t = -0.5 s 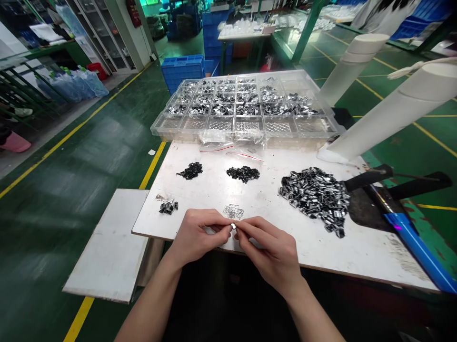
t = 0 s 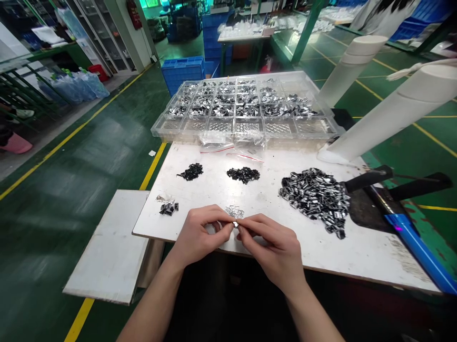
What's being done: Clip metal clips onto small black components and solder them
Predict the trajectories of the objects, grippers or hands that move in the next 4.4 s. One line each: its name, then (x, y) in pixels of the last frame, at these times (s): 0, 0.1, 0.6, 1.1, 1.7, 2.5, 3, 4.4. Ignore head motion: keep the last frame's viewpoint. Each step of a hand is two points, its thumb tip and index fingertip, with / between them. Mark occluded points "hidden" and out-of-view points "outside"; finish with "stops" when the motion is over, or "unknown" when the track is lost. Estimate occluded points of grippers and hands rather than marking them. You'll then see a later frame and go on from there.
small silver and black clip assembly: (236, 225) (236, 224) (226, 216) (226, 212) hidden hidden (230, 219) (234, 223)
left hand: (232, 225)/(240, 222) (233, 225)/(240, 216) (228, 219)/(235, 210) (226, 215)/(232, 208) (225, 214)/(234, 209) (229, 219)/(230, 209) (232, 222)/(230, 210) (235, 227)/(239, 219)
right hand: (242, 229)/(231, 221) (242, 228)/(232, 222) (248, 221)/(238, 215) (233, 176)/(228, 178) (231, 179)/(227, 183) (231, 184)/(230, 187) (245, 221)/(247, 220) (240, 226)/(248, 220)

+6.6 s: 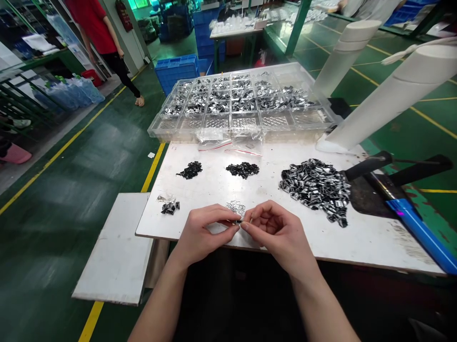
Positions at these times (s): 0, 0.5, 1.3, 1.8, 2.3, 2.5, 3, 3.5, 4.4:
right hand: (244, 223)/(254, 220) (241, 223)/(251, 221) (240, 225)/(234, 220) (241, 224)/(231, 216) (242, 222)/(238, 220) (243, 220)/(240, 220) (238, 224)/(240, 220) (238, 225)/(240, 220) (239, 227)/(244, 223)

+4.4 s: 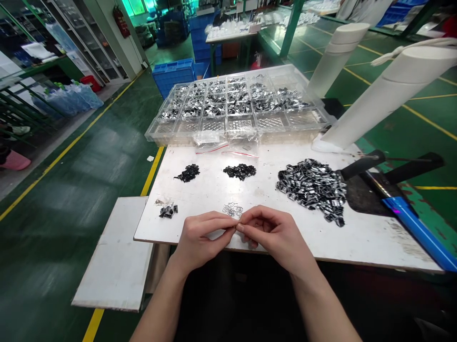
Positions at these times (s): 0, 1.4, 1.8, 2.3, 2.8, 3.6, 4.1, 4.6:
small silver and black clip assembly: (236, 226) (233, 222) (232, 222) (232, 222) (233, 221) (230, 217) (226, 214) (228, 212)
blue-handled soldering iron: (401, 212) (401, 212) (401, 212) (401, 212) (401, 212) (428, 219) (366, 230) (299, 243)
left hand: (233, 227)/(242, 223) (230, 228)/(236, 218) (231, 223)/(237, 217) (231, 222)/(236, 217) (233, 226)/(234, 217) (233, 222)/(228, 211) (231, 220)/(229, 208) (231, 220)/(229, 206)
right hand: (235, 229)/(241, 225) (239, 229)/(233, 223) (238, 227)/(232, 222) (239, 227)/(231, 225) (241, 225)/(231, 224) (398, 209)/(412, 205) unknown

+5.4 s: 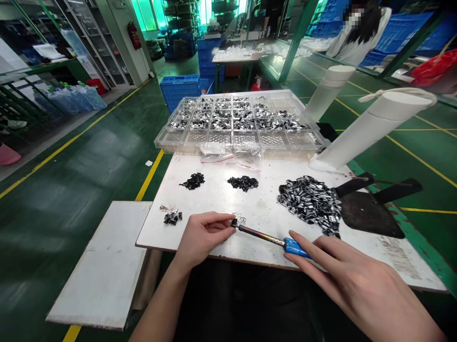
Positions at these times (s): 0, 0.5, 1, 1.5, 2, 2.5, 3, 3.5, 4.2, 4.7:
right hand: (299, 259)/(289, 234) (302, 257)/(291, 232) (299, 258)/(291, 233) (298, 256)/(291, 233) (307, 259)/(298, 231) (303, 256)/(294, 234) (307, 255)/(299, 229) (302, 257)/(294, 232) (300, 255)/(293, 233) unknown

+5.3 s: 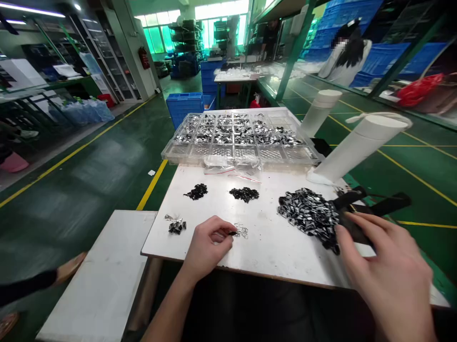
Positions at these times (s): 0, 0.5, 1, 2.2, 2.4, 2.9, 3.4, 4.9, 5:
small silver and black clip assembly: (232, 234) hidden hidden (239, 236) (239, 246) (245, 257) stops
small black plastic piece: hidden hidden hidden (243, 241) (245, 253) (261, 263) (262, 264) hidden hidden
left hand: (231, 238)/(237, 234) (235, 246)/(246, 244) (240, 247)/(244, 242) (242, 242)/(240, 232) (245, 253)/(243, 246) (248, 265)/(250, 255) (249, 264)/(249, 255) stops
right hand: (346, 226)/(351, 214) (191, 194)/(190, 197) (188, 197)/(188, 197) (247, 241)/(243, 243) (253, 257)/(247, 260) (265, 268)/(261, 268) (266, 270)/(263, 272) (347, 235)/(342, 235) (353, 239)/(349, 240)

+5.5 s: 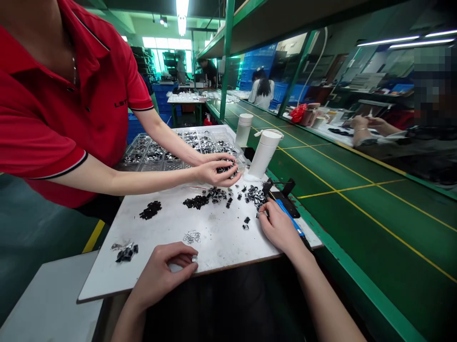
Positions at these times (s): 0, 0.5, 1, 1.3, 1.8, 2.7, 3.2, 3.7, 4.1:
small silver and black clip assembly: (194, 258) (195, 260) (194, 258) (192, 251) (189, 244) stops
left hand: (196, 263)/(197, 259) (196, 264)/(198, 260) (196, 263)/(198, 259) (193, 255)/(194, 247) (191, 249)/(190, 239) (191, 250)/(192, 240) stops
right hand: (262, 212)/(260, 214) (263, 214)/(261, 216) (265, 213)/(263, 215) (230, 238)/(226, 237) (192, 244)/(191, 242) (193, 245)/(192, 242) (194, 245)/(192, 247) (193, 246)/(197, 247) (193, 248)/(192, 248)

